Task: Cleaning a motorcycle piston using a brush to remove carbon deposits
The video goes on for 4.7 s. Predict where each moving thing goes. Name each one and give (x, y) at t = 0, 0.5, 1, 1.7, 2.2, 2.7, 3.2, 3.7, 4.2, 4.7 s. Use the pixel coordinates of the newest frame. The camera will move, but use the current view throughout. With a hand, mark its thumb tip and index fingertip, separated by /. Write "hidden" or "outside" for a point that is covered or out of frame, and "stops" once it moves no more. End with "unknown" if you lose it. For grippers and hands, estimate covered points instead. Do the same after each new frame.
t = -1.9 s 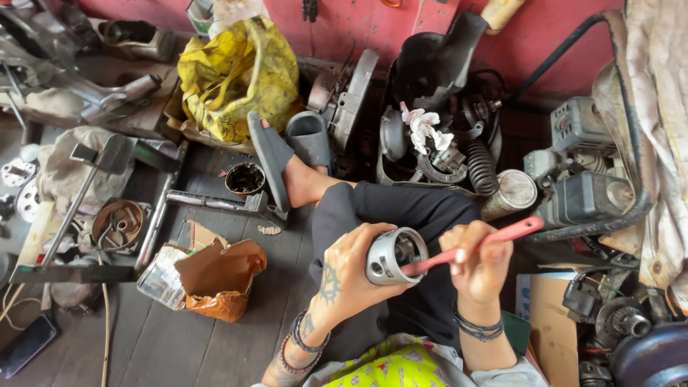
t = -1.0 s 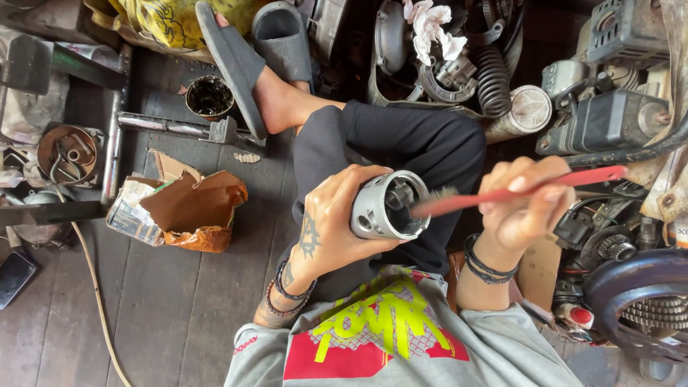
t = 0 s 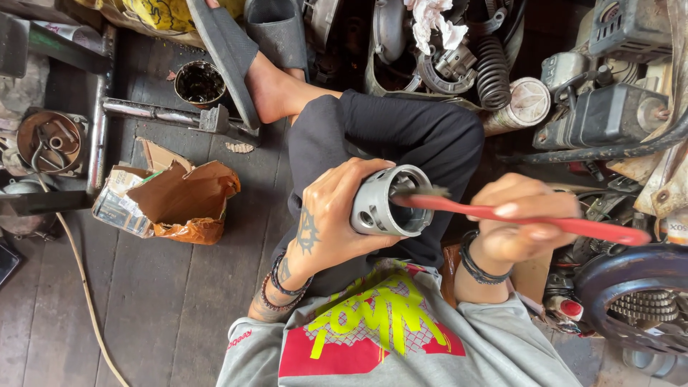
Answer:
silver motorcycle piston: (392, 202) (391, 203) (373, 208) (386, 217) (394, 207) (400, 204) (400, 206) (397, 205) (398, 205) (404, 205)
red toothbrush: (516, 217) (575, 206) (455, 186) (457, 180) (516, 213) (511, 248) (501, 230) (494, 216) (492, 212) (512, 219)
left hand: (400, 233)/(389, 169) (400, 231)/(386, 171) (400, 232)/(380, 171) (410, 240)/(392, 182) (413, 228)/(391, 177) (420, 231)/(394, 174) (414, 231)/(392, 176) stops
right hand: (544, 230)/(520, 209) (637, 235)/(604, 200) (488, 164)/(473, 168) (477, 155)/(467, 166) (575, 233)/(529, 207) (510, 284)/(498, 242) (515, 254)/(485, 226) (553, 229)/(499, 216) (531, 223)/(484, 211) (549, 227)/(505, 217)

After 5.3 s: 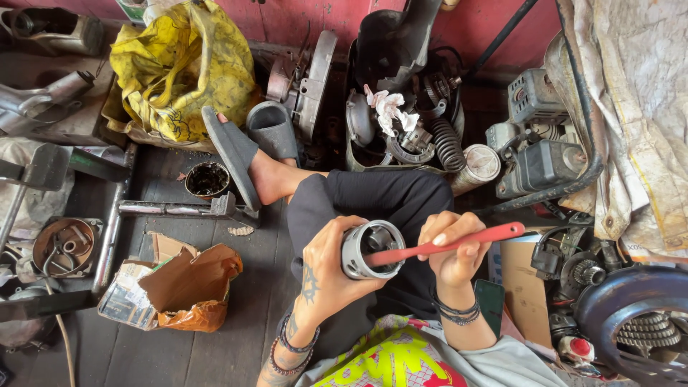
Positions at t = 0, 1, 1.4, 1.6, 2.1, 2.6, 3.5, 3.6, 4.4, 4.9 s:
red toothbrush: (444, 245) (429, 246) (450, 241) (451, 244) (448, 246) (442, 255) (442, 253) (458, 246) (445, 250) (453, 236)
right hand: (476, 245)/(439, 245) (409, 257)/(410, 258) (447, 247)/(430, 250) (455, 238)/(434, 249) (447, 249)/(428, 249) (423, 264)/(420, 262) (427, 271)/(414, 260) (472, 260)/(437, 253) (440, 268)/(419, 255) (461, 237)/(439, 241)

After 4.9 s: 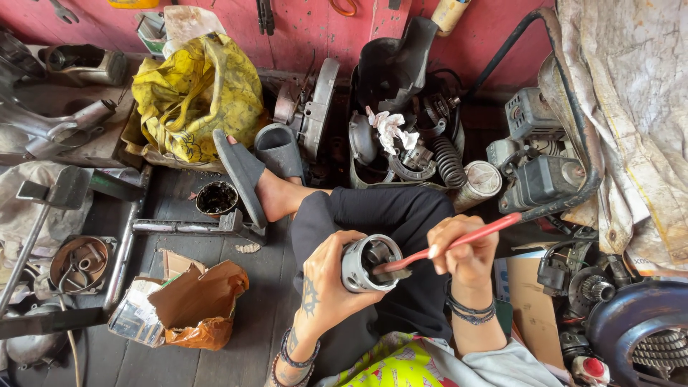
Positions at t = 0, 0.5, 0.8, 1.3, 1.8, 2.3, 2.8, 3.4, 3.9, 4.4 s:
red toothbrush: (447, 247) (422, 254) (429, 254) (424, 257) (432, 256) (435, 242) (428, 263) (443, 253) (425, 264) (446, 257)
right hand: (454, 248)/(435, 253) (418, 266)/(402, 271) (423, 263)/(411, 270) (416, 269)/(405, 274) (436, 268)/(409, 264) (436, 248)/(435, 216) (418, 286)/(418, 234) (444, 265)/(450, 221) (412, 286)/(410, 246) (453, 266)/(454, 233)

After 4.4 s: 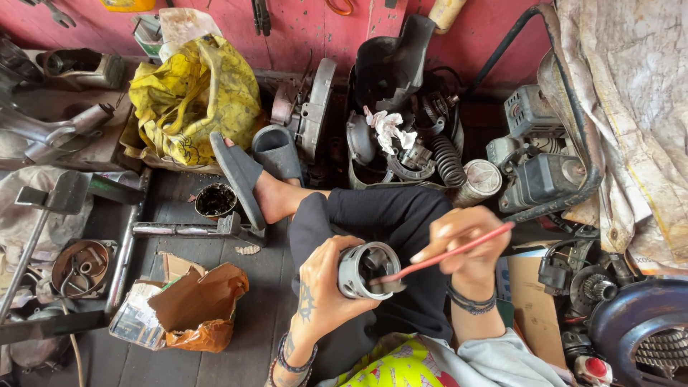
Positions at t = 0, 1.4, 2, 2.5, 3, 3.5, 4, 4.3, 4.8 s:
silver motorcycle piston: (369, 271) (360, 269) (329, 284) (299, 305) (354, 283) (395, 235) (397, 215) (401, 219) (401, 259)
red toothbrush: (442, 257) (440, 237) (543, 106) (463, 294) (533, 315) (559, 240) (455, 188) (497, 187) (465, 245)
left hand: (379, 295)/(362, 247) (372, 292)/(350, 245) (350, 306)/(316, 263) (309, 330)/(296, 278) (352, 321)/(357, 253) (409, 291)/(397, 206) (417, 263)/(407, 195) (411, 264)/(411, 194) (401, 309)/(415, 238)
right hand: (449, 267)/(450, 233) (442, 250)/(437, 234) (571, 135)/(565, 101) (455, 283)/(442, 287) (496, 302)/(496, 303) (522, 246)/(518, 229) (443, 187)/(429, 191) (474, 184)/(470, 177) (444, 264)/(426, 235)

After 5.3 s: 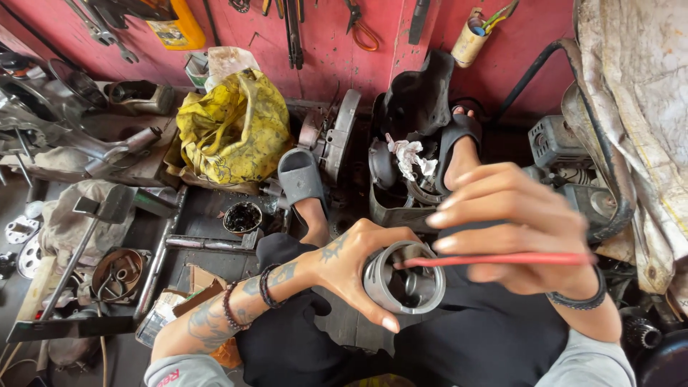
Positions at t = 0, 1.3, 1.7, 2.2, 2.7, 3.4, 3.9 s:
silver motorcycle piston: (404, 277) (405, 273) (405, 262) (400, 272) (400, 277) stops
red toothbrush: (492, 259) (467, 257) (465, 248) (525, 247) (513, 248) (522, 242) (496, 247)
left hand: (397, 324)/(415, 261) (407, 311)/(414, 241) (410, 293)/(410, 234) (403, 300)/(408, 240) (401, 301)/(409, 244) (401, 307)/(412, 250) (401, 310)/(412, 249)
right hand: (470, 281)/(444, 245) (440, 270)/(429, 246) (438, 254)/(437, 241) (513, 244)/(496, 222) (493, 242)/(475, 232) (518, 238)/(494, 227) (480, 250)/(463, 240)

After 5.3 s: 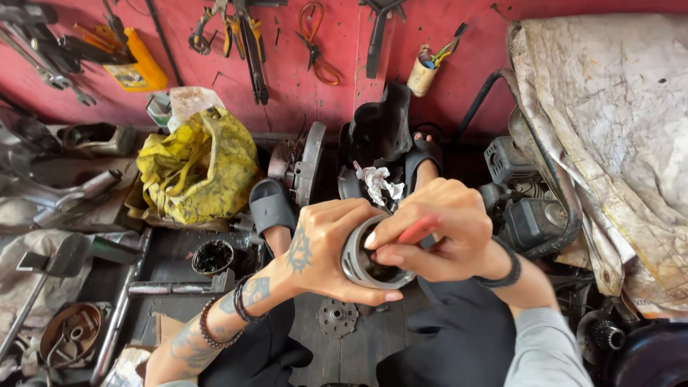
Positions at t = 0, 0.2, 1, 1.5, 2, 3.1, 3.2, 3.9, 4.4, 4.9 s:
silver motorcycle piston: (375, 255) (344, 254) (363, 247) (365, 265) (358, 275) (371, 295) (368, 295) (373, 303) stops
red toothbrush: (407, 238) (440, 239) (464, 226) (437, 233) (398, 249) (441, 292) (462, 294) (446, 315) (498, 315) (436, 315)
left hand: (399, 290)/(384, 226) (357, 296)/(356, 236) (367, 288)/(378, 235) (383, 310)/(362, 260) (369, 319)/(361, 263) (380, 341)/(372, 278) (374, 343)/(369, 279) (377, 348)/(379, 278) (372, 354)/(377, 280) (374, 347)/(379, 274)
right hand: (377, 253)/(380, 240) (437, 250)/(427, 240) (488, 227)/(462, 224) (447, 221)/(426, 247) (391, 243)/(383, 263) (450, 299)/(426, 311) (480, 305)/(456, 314) (444, 333)/(423, 337) (545, 325)/(499, 337) (433, 337)/(419, 342)

